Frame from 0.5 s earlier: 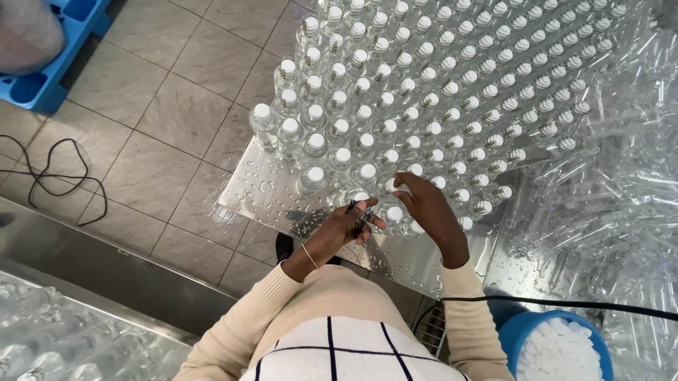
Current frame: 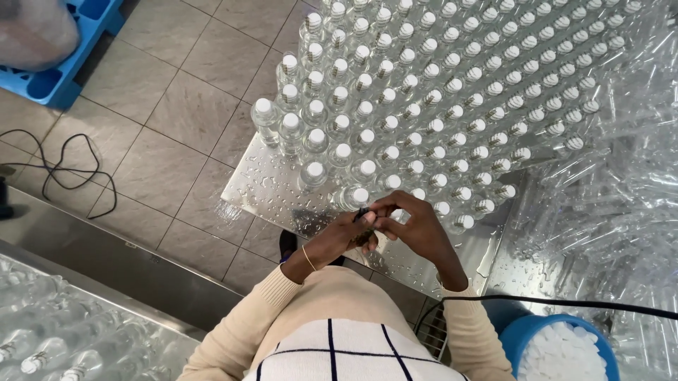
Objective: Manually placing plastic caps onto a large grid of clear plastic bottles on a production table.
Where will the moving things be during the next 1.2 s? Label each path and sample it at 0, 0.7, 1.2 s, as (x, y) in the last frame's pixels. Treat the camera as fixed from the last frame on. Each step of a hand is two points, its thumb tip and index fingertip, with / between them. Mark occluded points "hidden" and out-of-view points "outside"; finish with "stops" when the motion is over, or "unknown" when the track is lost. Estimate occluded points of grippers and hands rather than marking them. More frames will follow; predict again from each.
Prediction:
bunch of black-printed plastic cap seals: (363, 224) (306, 196) (259, 146)
left hand: (371, 213)/(387, 218) (303, 179)/(319, 171) (259, 127)/(283, 132)
right hand: (374, 221)/(373, 204) (378, 159)/(374, 151) (362, 162)/(369, 156)

